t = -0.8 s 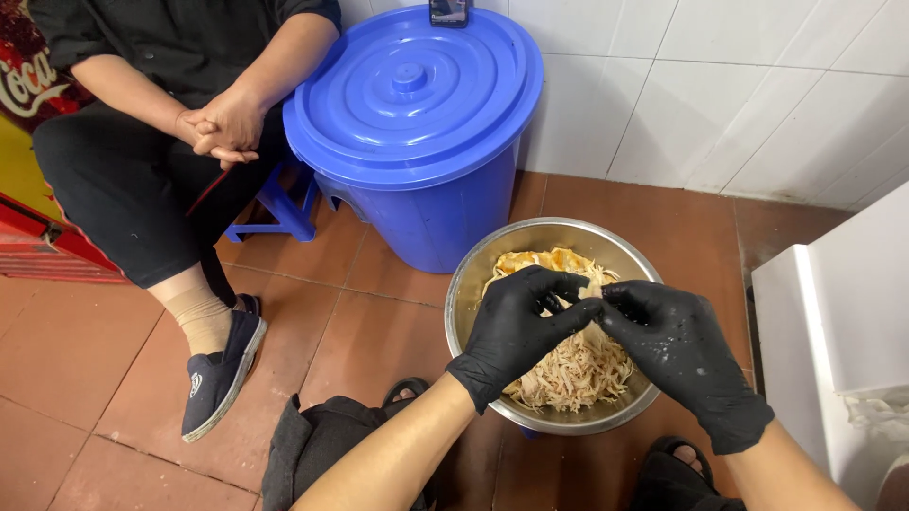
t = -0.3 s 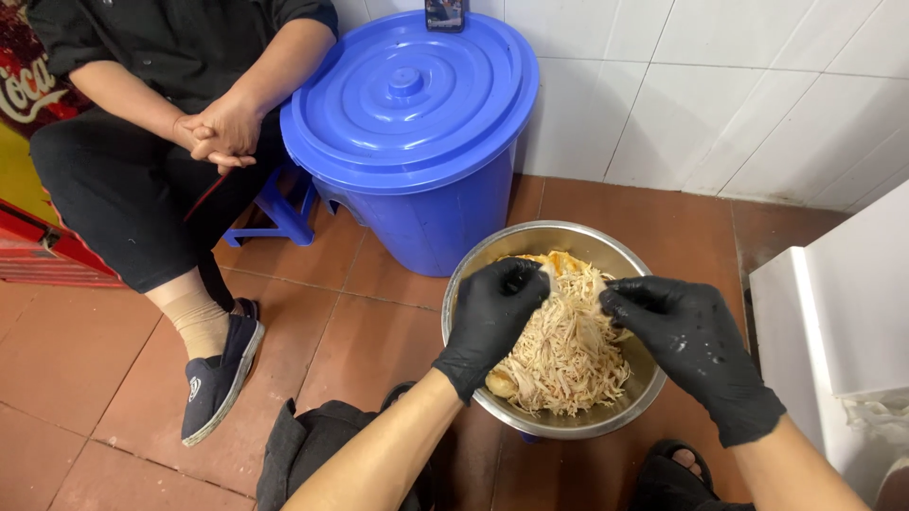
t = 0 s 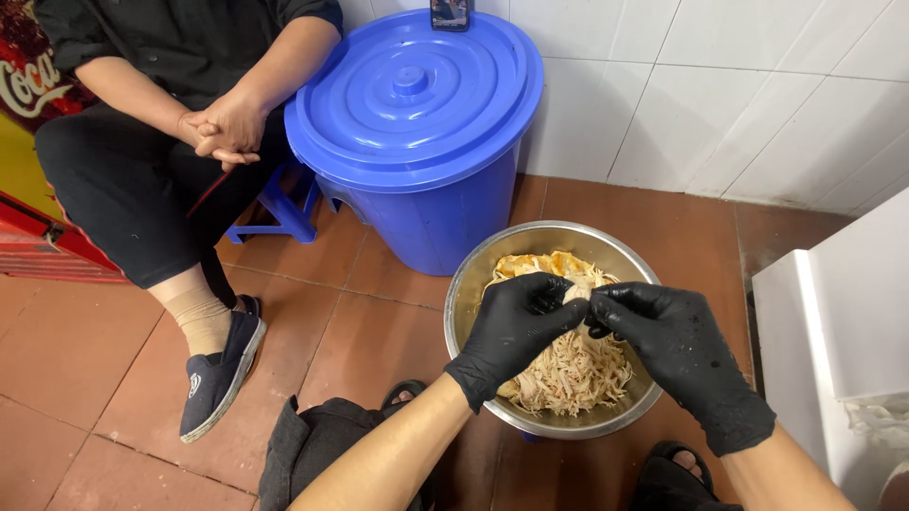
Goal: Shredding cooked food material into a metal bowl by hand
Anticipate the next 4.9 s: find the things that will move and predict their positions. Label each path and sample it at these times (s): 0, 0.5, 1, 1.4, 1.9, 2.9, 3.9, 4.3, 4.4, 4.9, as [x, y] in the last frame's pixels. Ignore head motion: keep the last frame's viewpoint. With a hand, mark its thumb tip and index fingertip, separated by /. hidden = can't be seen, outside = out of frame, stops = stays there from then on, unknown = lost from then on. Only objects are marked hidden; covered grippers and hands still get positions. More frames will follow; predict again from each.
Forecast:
piece of cooked chicken: [578, 294] [533, 279] [570, 295] [566, 301] [569, 290] [578, 302] [572, 301] [566, 297] [568, 302] [552, 290]
left hand: [588, 307]/[575, 302] [555, 286]/[549, 289] [581, 303]/[573, 307] [578, 302]/[565, 306] [572, 295]/[562, 309] [587, 310]/[576, 317] [579, 305]/[560, 320] [576, 298]/[573, 304] [581, 302]/[576, 305] [576, 288]/[569, 283]
right hand: [594, 302]/[588, 302] [590, 293]/[590, 292] [583, 293]/[591, 294] [578, 299]/[583, 300] [602, 301]/[595, 289] [604, 306]/[596, 297] [599, 319]/[597, 312] [593, 303]/[599, 297] [587, 302]/[599, 302] [590, 298]/[604, 312]

